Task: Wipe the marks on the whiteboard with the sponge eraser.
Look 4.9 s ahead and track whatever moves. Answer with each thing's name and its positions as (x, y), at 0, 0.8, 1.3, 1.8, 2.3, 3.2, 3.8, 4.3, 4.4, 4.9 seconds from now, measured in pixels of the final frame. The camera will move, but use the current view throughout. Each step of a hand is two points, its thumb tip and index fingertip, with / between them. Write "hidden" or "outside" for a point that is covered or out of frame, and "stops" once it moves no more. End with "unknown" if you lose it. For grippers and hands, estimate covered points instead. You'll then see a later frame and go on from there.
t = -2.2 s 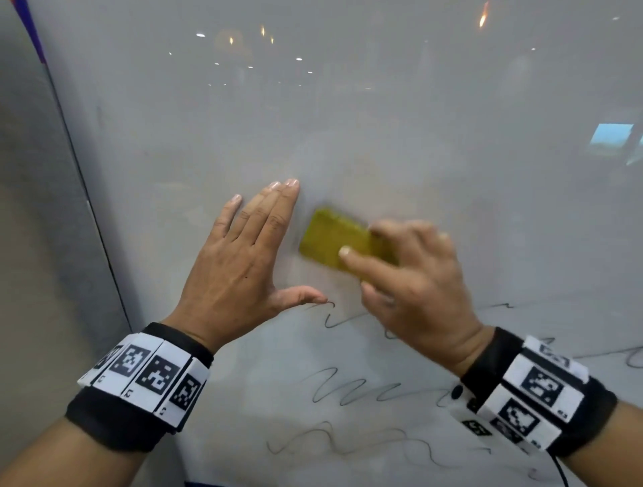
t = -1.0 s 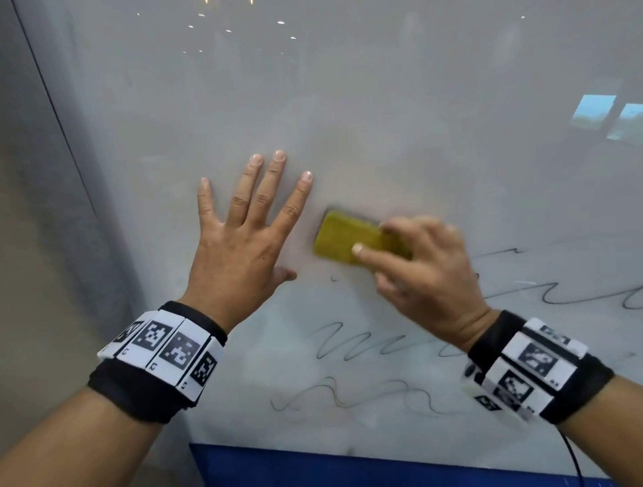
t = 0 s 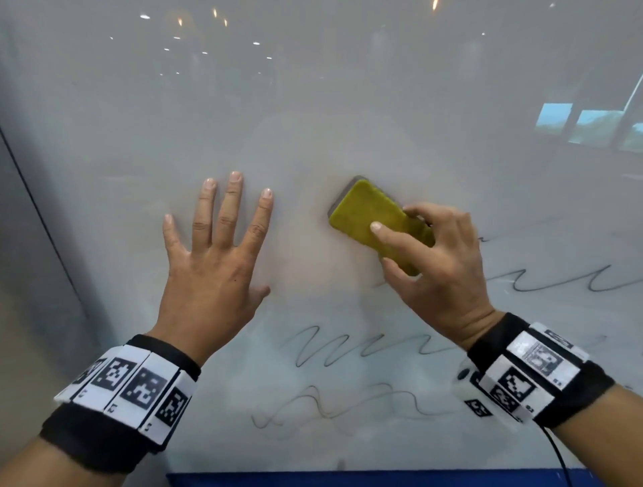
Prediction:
yellow and grey sponge eraser: (382, 225) (388, 273) (436, 243) (459, 235) (465, 257) (522, 240) (521, 294) (554, 299) (588, 253) (635, 228)
left hand: (261, 294)/(257, 196) (296, 301)/(300, 213) (334, 298)/(355, 216) (356, 298)/(369, 218) (363, 297)/(388, 216) (407, 291)/(443, 210) (442, 282)/(484, 204) (466, 280)/(510, 201) (472, 280)/(519, 202) (485, 273)/(546, 201)
right hand: (390, 249)/(379, 223) (405, 287)/(389, 274) (448, 264)/(434, 244) (469, 257)/(464, 233) (470, 280)/(466, 260) (528, 263)/(527, 242) (542, 303)/(521, 291) (575, 298)/(553, 292) (602, 264)/(591, 251) (633, 249)/outside

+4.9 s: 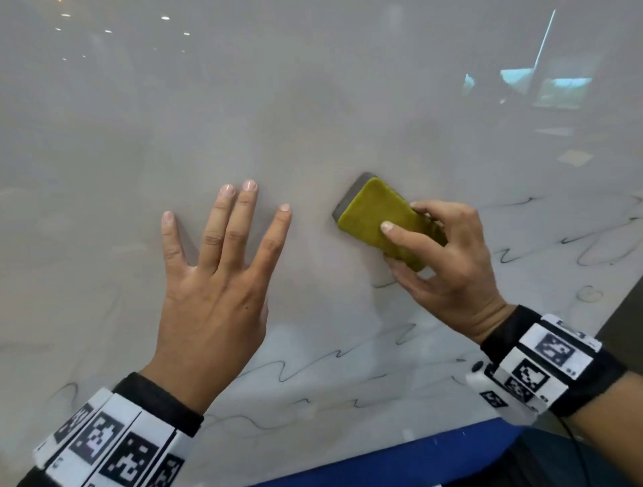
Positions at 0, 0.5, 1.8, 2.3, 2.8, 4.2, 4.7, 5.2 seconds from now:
yellow and grey sponge eraser: (389, 221) (393, 233) (422, 262) (438, 277) (458, 255) (481, 229) (494, 197) (488, 213)
left hand: (246, 293)/(275, 207) (250, 289)/(280, 205) (323, 297)/(341, 203) (385, 292)/(404, 202) (408, 261)/(430, 219) (390, 284)/(402, 197) (390, 283)/(402, 198) (391, 282)/(401, 202)
right hand: (395, 243)/(391, 218) (397, 255)/(394, 231) (436, 267)/(424, 256) (449, 284)/(438, 275) (461, 266)/(459, 243) (489, 251)/(496, 225) (504, 225)/(513, 199) (498, 237)/(504, 211)

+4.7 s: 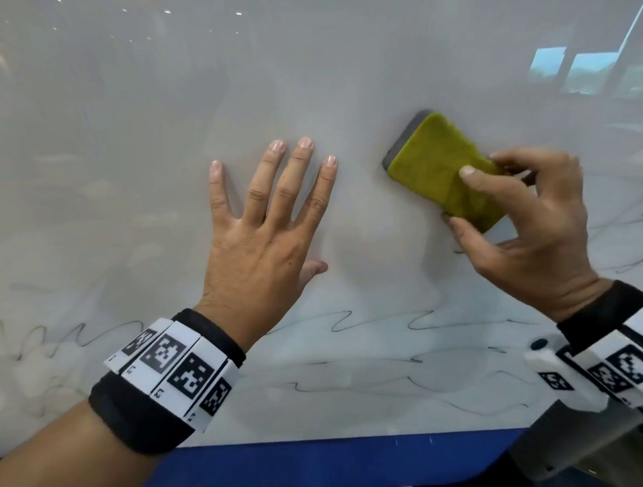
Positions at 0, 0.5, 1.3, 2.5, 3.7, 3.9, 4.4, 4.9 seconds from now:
yellow and grey sponge eraser: (448, 172) (439, 192) (378, 268) (310, 338) (385, 299) (382, 311) (404, 303) (439, 289)
left hand: (317, 265)/(318, 162) (317, 265)/(316, 167) (289, 279)/(294, 204) (230, 315)/(246, 278) (288, 314)/(284, 267) (297, 310)/(303, 262) (333, 301)/(343, 250) (368, 286)/(380, 232)
right hand: (458, 210)/(469, 175) (451, 224)/(457, 191) (401, 276)/(386, 262) (330, 343)/(317, 334) (398, 315)/(394, 299) (399, 322)/(392, 309) (420, 316)/(416, 300) (456, 300)/(452, 283)

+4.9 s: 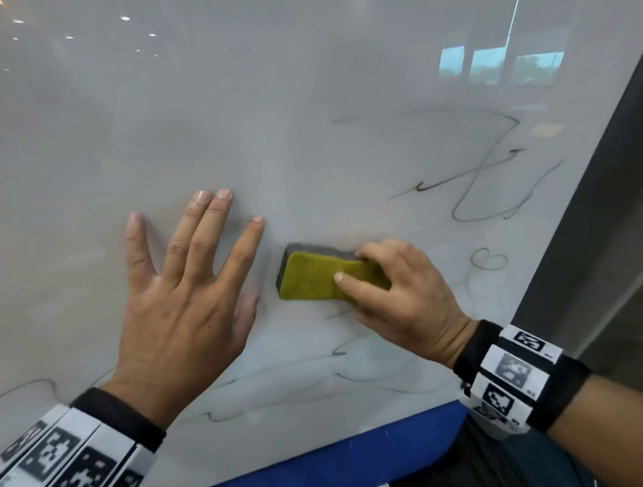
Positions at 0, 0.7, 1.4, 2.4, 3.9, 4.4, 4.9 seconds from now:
yellow and grey sponge eraser: (334, 274) (431, 105) (408, 203) (552, 140) (450, 262) (458, 267) (492, 248)
left hand: (244, 286)/(242, 217) (267, 254)/(260, 171) (326, 228)/(323, 145) (362, 229)/(407, 147) (373, 260)/(400, 199) (375, 260)/(402, 200) (369, 269)/(411, 216)
right hand: (356, 282)/(344, 264) (418, 154)/(451, 108) (420, 229)/(425, 196) (529, 180)/(570, 144) (452, 288)/(469, 262) (459, 294)/(477, 268) (475, 281)/(505, 257)

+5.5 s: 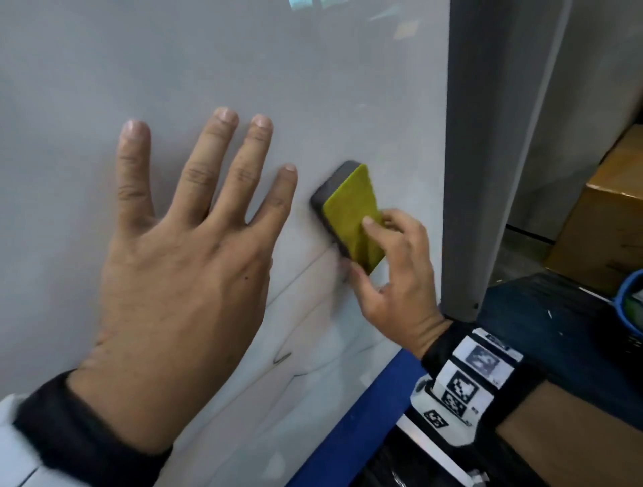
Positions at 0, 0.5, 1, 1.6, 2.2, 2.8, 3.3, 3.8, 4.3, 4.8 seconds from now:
yellow and grey sponge eraser: (351, 215) (339, 235) (316, 266) (297, 282) (284, 310) (284, 291) (280, 324) (266, 317) (268, 319) (281, 334)
left hand: (250, 258)/(270, 170) (237, 278)/(268, 179) (200, 323)/(232, 224) (180, 350)/(196, 253) (161, 370)/(178, 276) (169, 387)/(171, 296) (190, 386)/(173, 307) (180, 365)/(184, 295) (180, 379)/(192, 295) (199, 384)/(176, 315)
right hand: (350, 257)/(367, 220) (338, 273)/(355, 235) (332, 289)/(332, 257) (307, 313)/(307, 284) (311, 310)/(292, 296) (309, 299)/(289, 288) (303, 328)/(285, 316) (288, 319)/(269, 307) (288, 325)/(272, 312) (305, 341)/(289, 332)

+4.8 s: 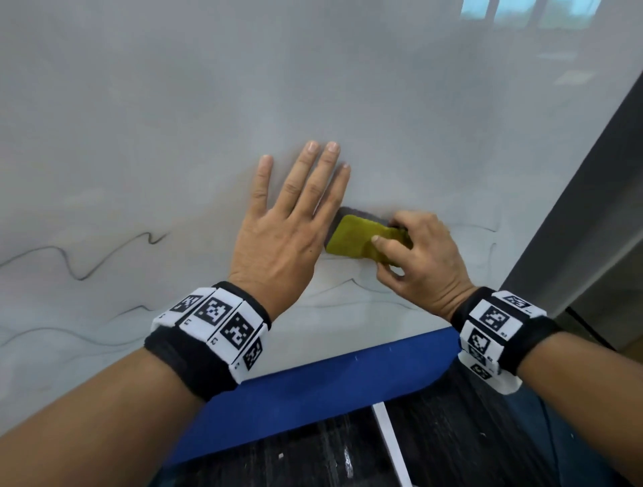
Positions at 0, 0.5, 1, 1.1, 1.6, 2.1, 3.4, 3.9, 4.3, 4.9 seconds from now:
yellow and grey sponge eraser: (368, 237) (366, 246) (382, 226) (392, 219) (394, 224) (383, 231) (438, 219) (446, 226) (487, 226) (460, 256)
left hand: (308, 228)/(338, 161) (303, 236)/(333, 170) (299, 240)/(330, 172) (297, 240)/(330, 172) (298, 242)/(327, 174) (318, 244)/(343, 181) (321, 254)/(352, 198) (334, 257)/(374, 204) stops
right hand: (380, 253)/(377, 236) (385, 256)/(376, 243) (398, 246)/(394, 225) (404, 240)/(405, 217) (402, 247)/(406, 224) (391, 256)/(392, 231) (428, 247)/(446, 228) (440, 253)/(455, 233) (470, 253)/(492, 234) (454, 281)/(468, 265)

